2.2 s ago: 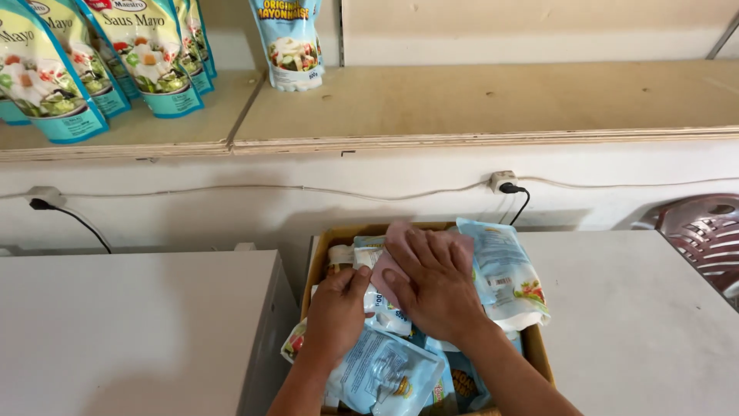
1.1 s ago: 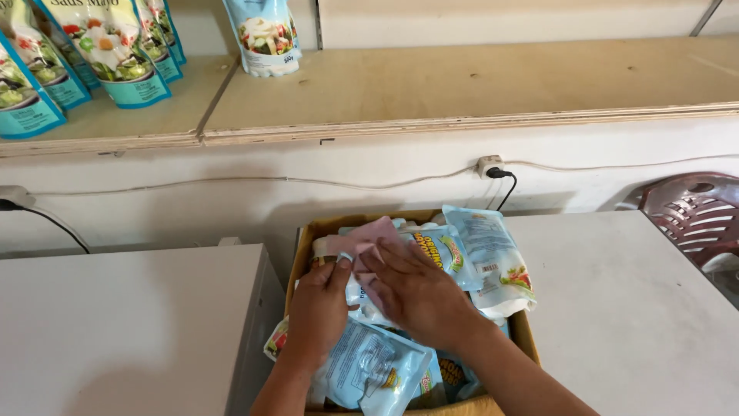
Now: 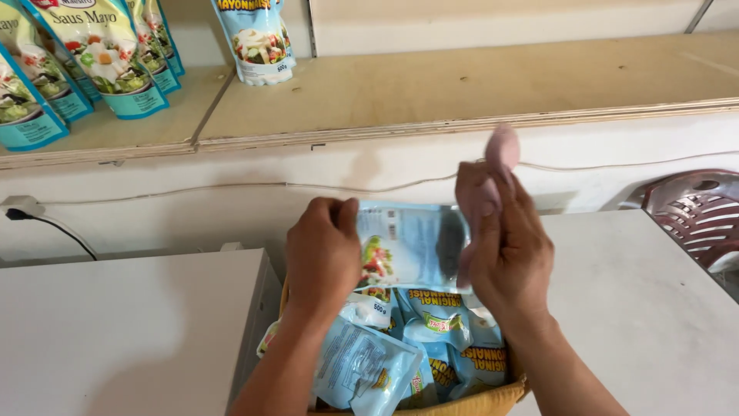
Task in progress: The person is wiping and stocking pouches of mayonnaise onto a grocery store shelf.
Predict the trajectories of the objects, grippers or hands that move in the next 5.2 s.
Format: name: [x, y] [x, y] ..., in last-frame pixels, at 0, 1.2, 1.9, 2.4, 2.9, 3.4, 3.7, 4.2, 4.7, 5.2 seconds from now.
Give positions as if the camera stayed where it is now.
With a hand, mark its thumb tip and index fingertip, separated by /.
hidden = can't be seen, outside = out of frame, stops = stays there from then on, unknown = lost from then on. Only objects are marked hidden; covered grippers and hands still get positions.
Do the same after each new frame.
pink wiping cloth: [490, 191] [358, 250] [396, 225] [398, 248] [407, 271] [393, 318] [277, 195] [347, 136] [252, 26] [260, 25]
light blue mayonnaise pouch: [404, 246] [383, 280] [371, 276] [367, 278] [364, 258] [370, 257] [341, 220] [273, 144] [208, 50] [223, 31]
left hand: [353, 200]/[345, 214] [324, 261]/[339, 281] [322, 255]/[337, 262] [327, 256]/[324, 256] [309, 222]/[309, 232] [389, 300]/[372, 293] [254, 215]/[295, 202] [275, 204]/[291, 174] [215, 99]/[229, 73] [231, 72]/[235, 58]
right hand: [496, 201]/[498, 162] [380, 295]/[350, 266] [416, 259]/[395, 226] [428, 304]/[390, 246] [437, 284]/[421, 272] [421, 192]/[349, 237] [373, 140]/[322, 164] [258, 51]/[301, 97] outside outside

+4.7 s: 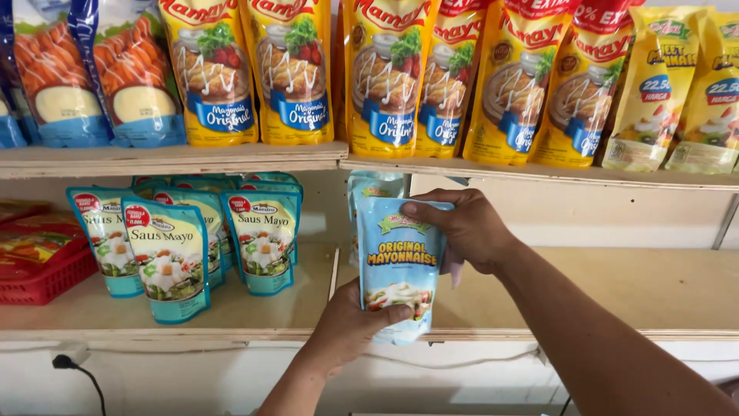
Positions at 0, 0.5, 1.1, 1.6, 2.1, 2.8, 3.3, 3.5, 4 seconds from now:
pink wiping cloth: [454, 266] [416, 240] [402, 270] [405, 267] [405, 266] [425, 270] outside outside outside
light blue mayonnaise pouch: [400, 268] [375, 234] [373, 234] stops
left hand: [408, 310]/[408, 284] [379, 266]/[376, 251] [365, 284]/[360, 256] [358, 280]/[352, 255] [358, 278]/[352, 254] [355, 277]/[349, 273] outside outside outside
right hand: [408, 209]/[404, 213] [382, 193]/[383, 193] [389, 280]/[394, 272] [393, 272]/[393, 272] [394, 271]/[395, 271] [435, 267]/[429, 261] outside outside outside

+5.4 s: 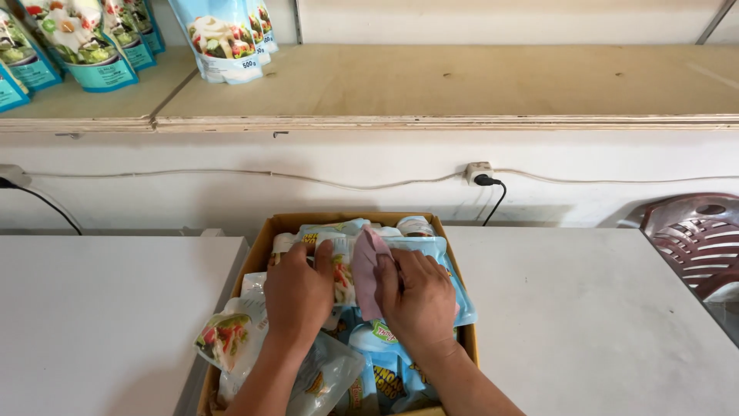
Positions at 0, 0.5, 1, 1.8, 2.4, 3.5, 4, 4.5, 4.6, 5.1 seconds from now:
pink wiping cloth: [369, 272] [407, 241] [380, 252] [278, 258] [351, 265] [388, 231] [306, 244] [317, 241] [333, 237] [323, 236]
light blue mayonnaise pouch: [387, 268] [326, 276] [232, 281] [266, 278] [256, 272] [235, 278] [236, 278] [249, 270] [233, 281] [238, 286]
left hand: [329, 242]/[318, 253] [305, 239]/[307, 258] [277, 255]/[297, 268] [284, 265]/[305, 275] [293, 273]/[273, 235] [280, 261]/[277, 245] [283, 261]/[299, 266] [283, 264]/[296, 266] [282, 261]/[296, 272] [281, 263]/[303, 275]
right hand: [383, 261]/[386, 260] [403, 241]/[412, 237] [377, 240]/[392, 244] [292, 249]/[309, 254] [354, 297]/[358, 289] [386, 244]/[389, 219] [332, 271]/[325, 244] [280, 282]/[281, 242] [313, 271]/[315, 242] [301, 289]/[296, 256]

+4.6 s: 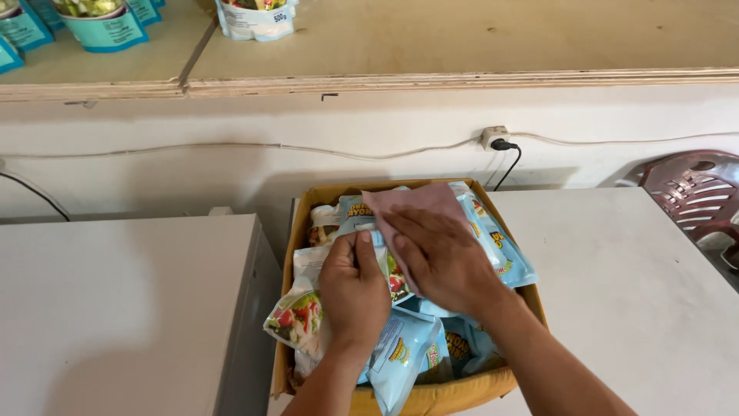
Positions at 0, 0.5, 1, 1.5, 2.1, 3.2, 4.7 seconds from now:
pink wiping cloth: [416, 208] [416, 206] [395, 211] [388, 205] [488, 222] [482, 238] [420, 209]
light blue mayonnaise pouch: [410, 257] [413, 256] [405, 252] [406, 249] [411, 252] [424, 250] [429, 247]
left hand: [364, 235]/[375, 245] [363, 237]/[383, 248] [363, 236]/[383, 240] [360, 235]/[377, 245] [351, 235]/[370, 242] [392, 207]/[384, 216] [383, 235]/[384, 250]
right hand: [400, 243]/[393, 214] [397, 262]/[384, 229] [402, 269]/[390, 240] [428, 270]/[393, 227] [494, 264]/[477, 246] [495, 263]/[481, 218] [438, 239]/[427, 239]

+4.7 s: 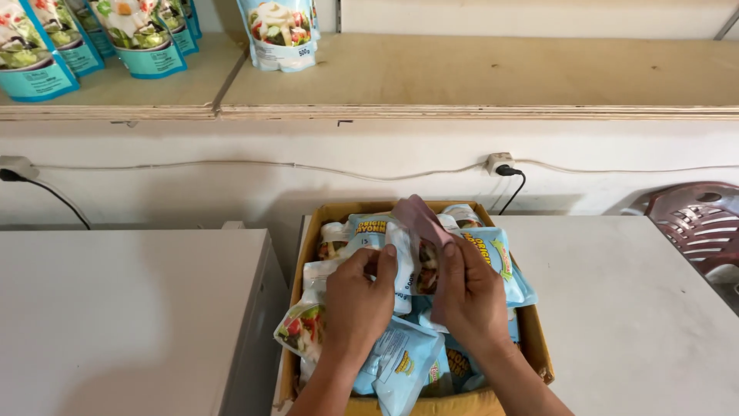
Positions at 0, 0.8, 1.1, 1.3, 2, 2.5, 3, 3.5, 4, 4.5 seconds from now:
pink wiping cloth: [425, 225] [468, 227] [421, 249] [440, 231] [449, 311] [498, 238] [511, 112] [462, 36] outside [454, 87]
light blue mayonnaise pouch: [433, 261] [420, 265] [417, 264] [404, 268] [460, 212] [460, 189] [438, 99] [396, 10] outside outside
left hand: [390, 248]/[391, 263] [372, 238]/[373, 253] [365, 245]/[366, 250] [361, 244]/[364, 253] [419, 183]/[410, 185] [361, 250]/[374, 237] [361, 203]/[382, 187] [364, 67]/[336, 52] outside [367, 51]/[344, 30]
right hand: [442, 253]/[432, 254] [467, 265]/[470, 244] [394, 280]/[389, 263] [461, 256]/[459, 229] [497, 210]/[419, 247] [527, 126]/[480, 128] outside/[465, 50] outside outside [384, 60]/[390, 62]

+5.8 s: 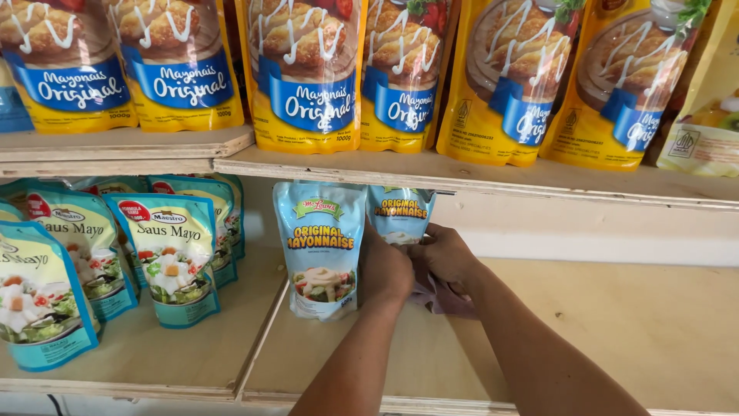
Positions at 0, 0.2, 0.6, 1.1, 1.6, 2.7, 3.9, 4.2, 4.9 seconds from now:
pink wiping cloth: [445, 296] [442, 295] [442, 295] [467, 311] outside outside outside outside outside
light blue mayonnaise pouch: [401, 216] [399, 214] [397, 215] [396, 218] [395, 233] hidden hidden hidden hidden
left hand: [404, 248]/[358, 208] [403, 245]/[361, 214] [402, 246]/[365, 220] [421, 265]/[379, 241] outside outside outside outside outside
right hand: [405, 250]/[402, 233] [401, 245]/[402, 231] [401, 246]/[397, 236] [442, 262]/[435, 259] outside/[474, 406] outside outside outside outside

